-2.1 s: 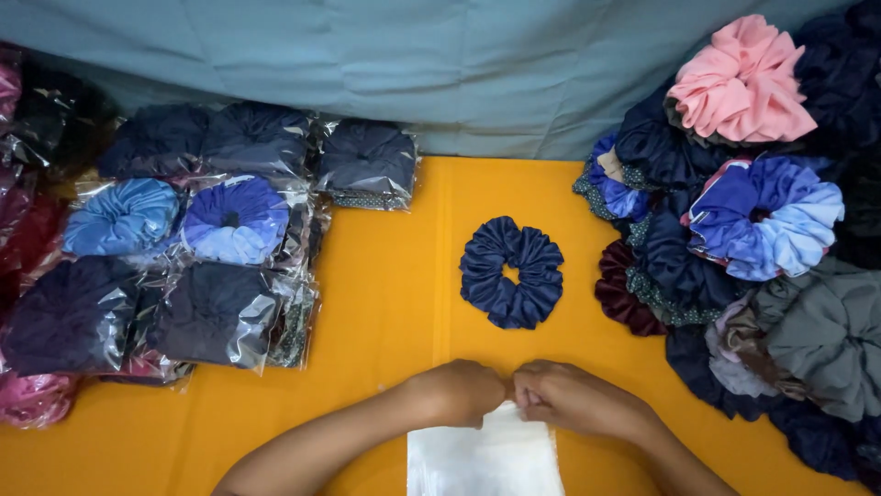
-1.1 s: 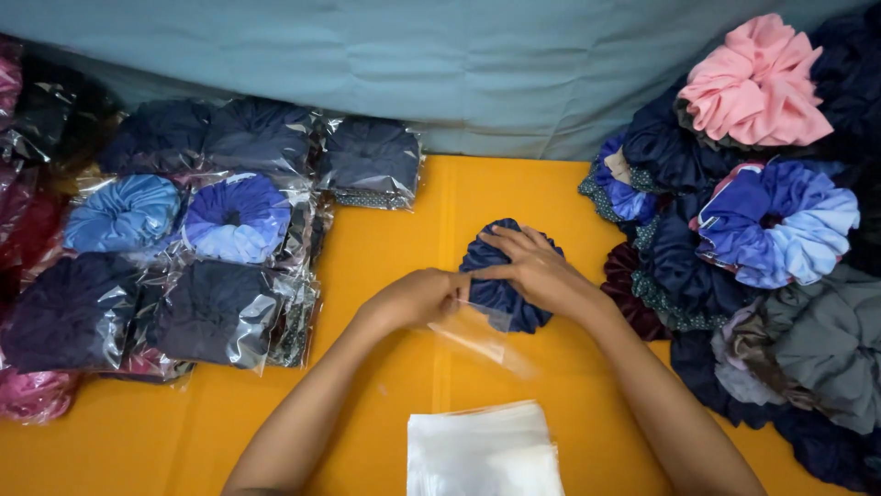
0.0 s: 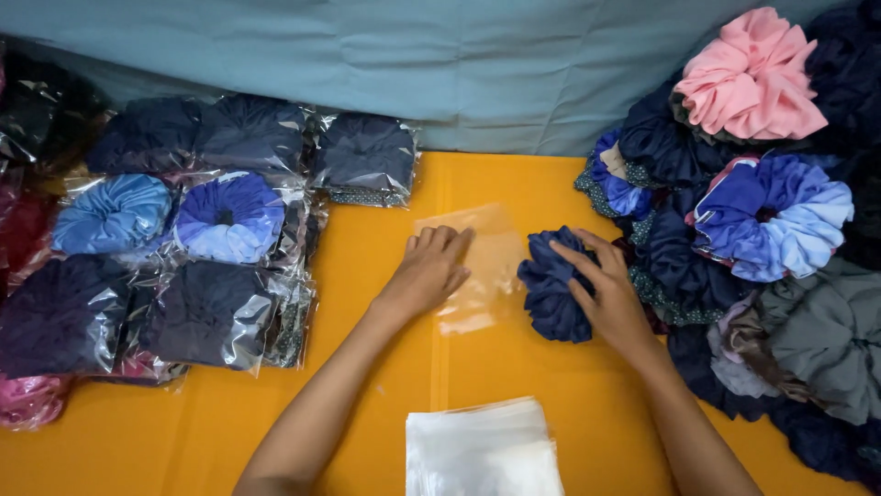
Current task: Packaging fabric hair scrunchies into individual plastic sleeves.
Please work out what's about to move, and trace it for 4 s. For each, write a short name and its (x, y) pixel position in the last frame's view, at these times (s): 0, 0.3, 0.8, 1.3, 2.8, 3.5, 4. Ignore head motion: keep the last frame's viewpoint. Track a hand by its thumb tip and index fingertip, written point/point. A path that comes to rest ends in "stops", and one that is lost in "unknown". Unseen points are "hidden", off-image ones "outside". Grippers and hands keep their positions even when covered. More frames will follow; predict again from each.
navy blue fabric scrunchie: (562, 284) (568, 287) (525, 314) (516, 325) (519, 286) (515, 277) (513, 261)
clear plastic sleeve: (468, 266) (481, 248) (484, 241) (489, 239) (486, 225) (490, 218) (488, 217)
left hand: (465, 275)/(468, 237) (479, 283)/(480, 267) (482, 277)/(478, 276) (479, 278)/(500, 264) (456, 281)/(503, 247) (457, 265)/(461, 247) (470, 265)/(466, 239)
right hand: (572, 278)/(549, 242) (576, 277)/(557, 237) (528, 304)/(508, 277) (520, 309)/(497, 287) (504, 266)/(503, 265) (482, 292)/(477, 271) (481, 264)/(481, 235)

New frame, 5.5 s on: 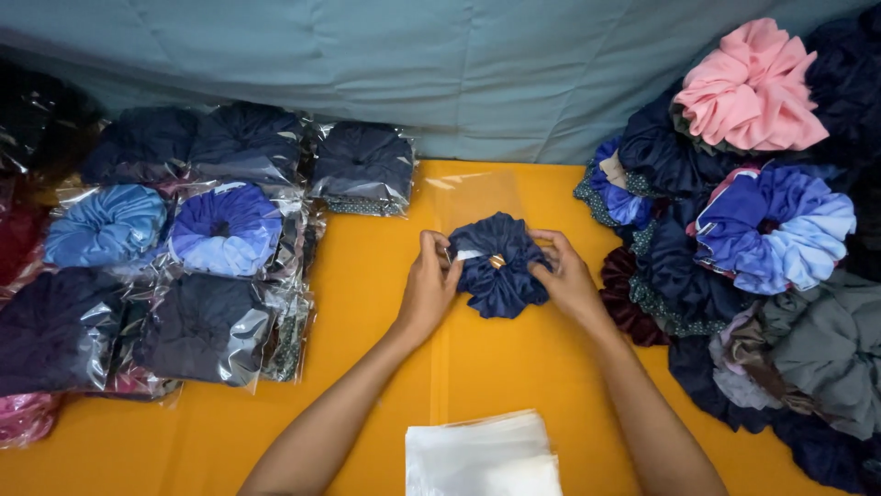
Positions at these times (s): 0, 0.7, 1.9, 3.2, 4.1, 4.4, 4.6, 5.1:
navy blue fabric scrunchie: (498, 263) (499, 258) (493, 247) (493, 244) (482, 229) (480, 226) (480, 226) (496, 256)
clear plastic sleeve: (483, 230) (489, 236) (491, 243) (489, 242) (479, 231) (480, 230) (480, 230) (496, 262)
left hand: (459, 263)/(446, 246) (465, 266)/(446, 246) (466, 260)/(450, 242) (466, 261)/(458, 239) (455, 270)/(452, 236) (457, 277)/(455, 239) (457, 280)/(457, 241) (505, 285)/(494, 251)
right hand: (527, 264)/(531, 234) (529, 271)/(534, 231) (542, 265)/(542, 245) (493, 273)/(482, 239) (474, 259)/(460, 214) (475, 261)/(453, 220) (473, 261)/(452, 218) (481, 299)/(474, 258)

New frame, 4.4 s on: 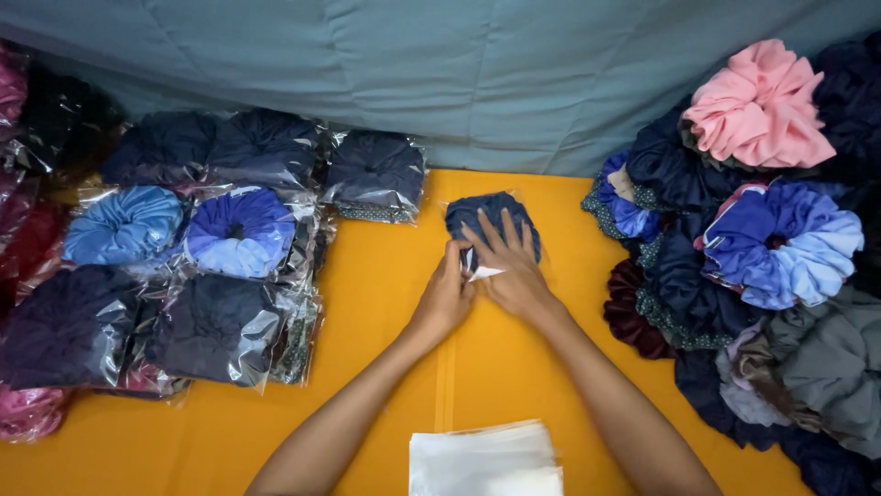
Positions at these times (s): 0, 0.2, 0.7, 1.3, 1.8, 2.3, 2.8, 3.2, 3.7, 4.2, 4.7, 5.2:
navy blue fabric scrunchie: (493, 236) (493, 236) (508, 266) (512, 264) (512, 262) (510, 261) (508, 262) (505, 258) stops
clear plastic sleeve: (493, 240) (493, 240) (508, 272) (512, 271) (512, 268) (510, 268) stops
left hand: (469, 286)/(468, 248) (469, 289)/(470, 250) (517, 295)/(507, 261) (533, 266)/(538, 242) (533, 271)/(540, 246) (533, 277)/(541, 242) (538, 277)/(549, 251) (538, 286)/(546, 250) (541, 278)/(542, 249) (530, 265)/(540, 254) (524, 271)/(543, 254) (523, 276)/(541, 253)
right hand: (486, 270)/(466, 229) (484, 270)/(465, 227) (492, 309)/(485, 268) (497, 297)/(496, 288) (498, 307)/(504, 280) (501, 316)/(505, 287) (497, 315)/(506, 290) (497, 321)/(504, 283) (501, 322)/(504, 284) (492, 320)/(497, 292) (493, 328)/(502, 301) (562, 284)/(565, 267)

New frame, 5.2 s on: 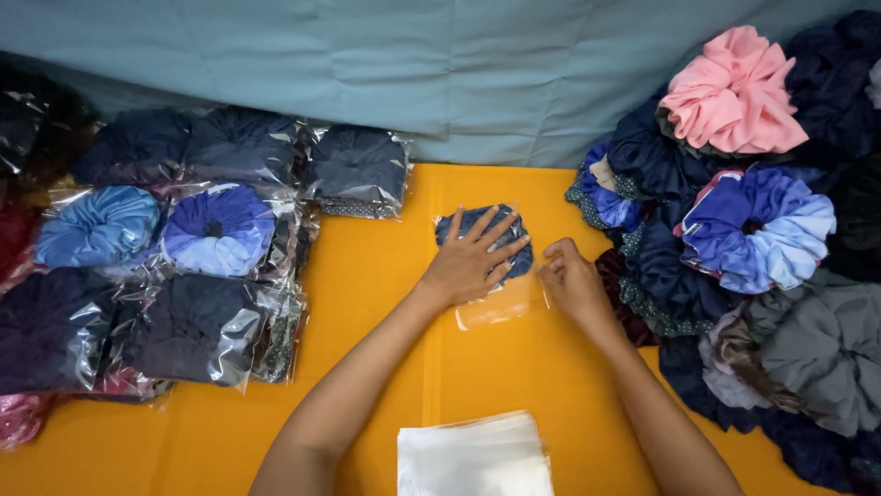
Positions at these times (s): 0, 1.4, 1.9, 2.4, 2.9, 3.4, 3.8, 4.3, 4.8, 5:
left hand: (507, 267)/(524, 244) (509, 285)/(527, 252) (485, 293)/(479, 288) (462, 293)/(462, 291) (461, 283)/(458, 283) (466, 281)/(461, 281) (464, 279)/(455, 276) stops
right hand: (546, 274)/(549, 257) (538, 295)/(538, 293) (536, 283)/(536, 277) (536, 277)/(535, 273) (538, 276)/(539, 270) (542, 278)/(543, 272) (543, 276)/(547, 267) (546, 276)/(558, 258) (548, 276)/(551, 271) (549, 274)/(550, 269)

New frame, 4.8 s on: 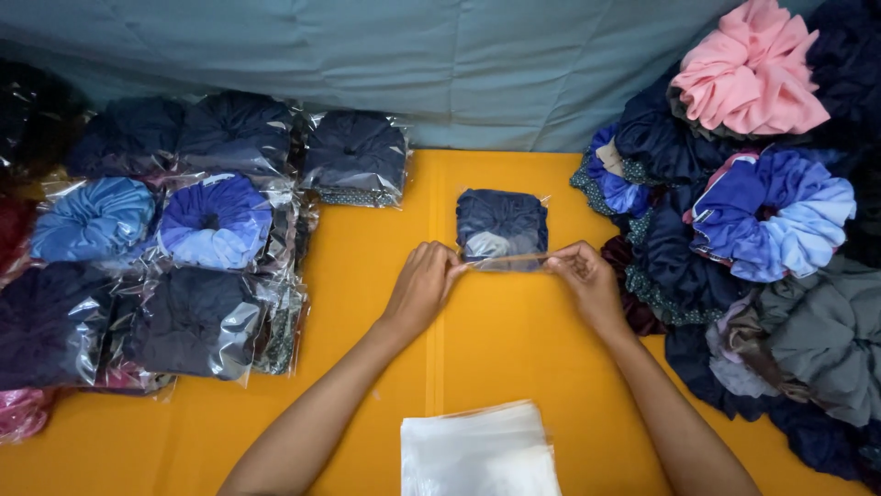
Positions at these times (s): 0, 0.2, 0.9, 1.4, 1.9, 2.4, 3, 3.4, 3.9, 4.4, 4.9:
navy blue fabric scrunchie: (501, 230) (502, 233) (500, 237) (498, 229) (499, 247) (493, 257) (493, 259) stops
clear plastic sleeve: (501, 231) (502, 234) (500, 238) (498, 229) (499, 247) (493, 257) (493, 259) stops
left hand: (466, 268)/(453, 265) (467, 266)/(452, 264) (471, 275)/(466, 262) (454, 260)/(463, 240) (454, 217)/(452, 219) (442, 229)/(443, 211) (489, 244)/(477, 209) (490, 246)/(477, 212) stops
right hand: (550, 263)/(553, 258) (550, 261)/(552, 257) (543, 271)/(536, 257) (546, 264)/(538, 240) (543, 214)/(544, 205) (529, 226)/(533, 210) (525, 229)/(526, 214) (525, 228)/(525, 216) (500, 251)/(499, 216) (497, 260)/(500, 222) (498, 260)/(499, 223)

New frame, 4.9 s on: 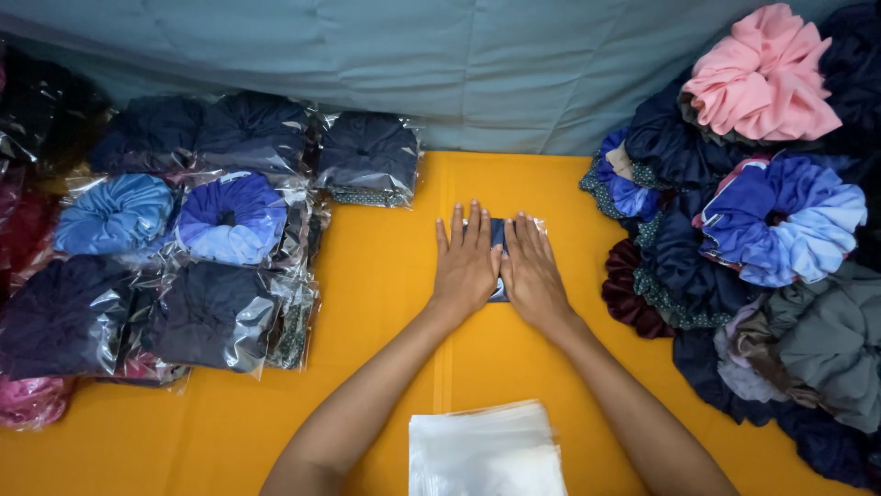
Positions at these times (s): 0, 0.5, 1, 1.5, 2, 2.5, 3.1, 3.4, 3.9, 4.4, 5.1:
navy blue fabric scrunchie: (498, 260) (498, 259) (498, 260) (501, 259) (500, 267) (496, 258) (376, 155) (341, 135) (338, 134) (338, 132) (358, 138)
clear plastic sleeve: (498, 260) (498, 259) (498, 260) (501, 259) (500, 267) (496, 258) (376, 155) (341, 135) (338, 134) (338, 132) (358, 138)
left hand: (500, 244)/(486, 214) (499, 246)/(485, 214) (499, 246)/(484, 214) (481, 244)/(477, 213) (471, 244)/(459, 223) (464, 232)/(448, 208) (345, 157)/(335, 127) (359, 171)/(346, 140) (363, 176)/(348, 144) (364, 179)/(350, 140) (520, 250)/(530, 220)
right hand: (506, 256)/(508, 220) (505, 257)/(507, 220) (504, 261)/(510, 218) (521, 254)/(522, 217) (522, 272)/(533, 221) (518, 261)/(531, 208) (403, 157)/(415, 107) (366, 128)/(381, 85) (364, 128)/(372, 88) (367, 123)/(386, 89) (747, 207)/(778, 152)

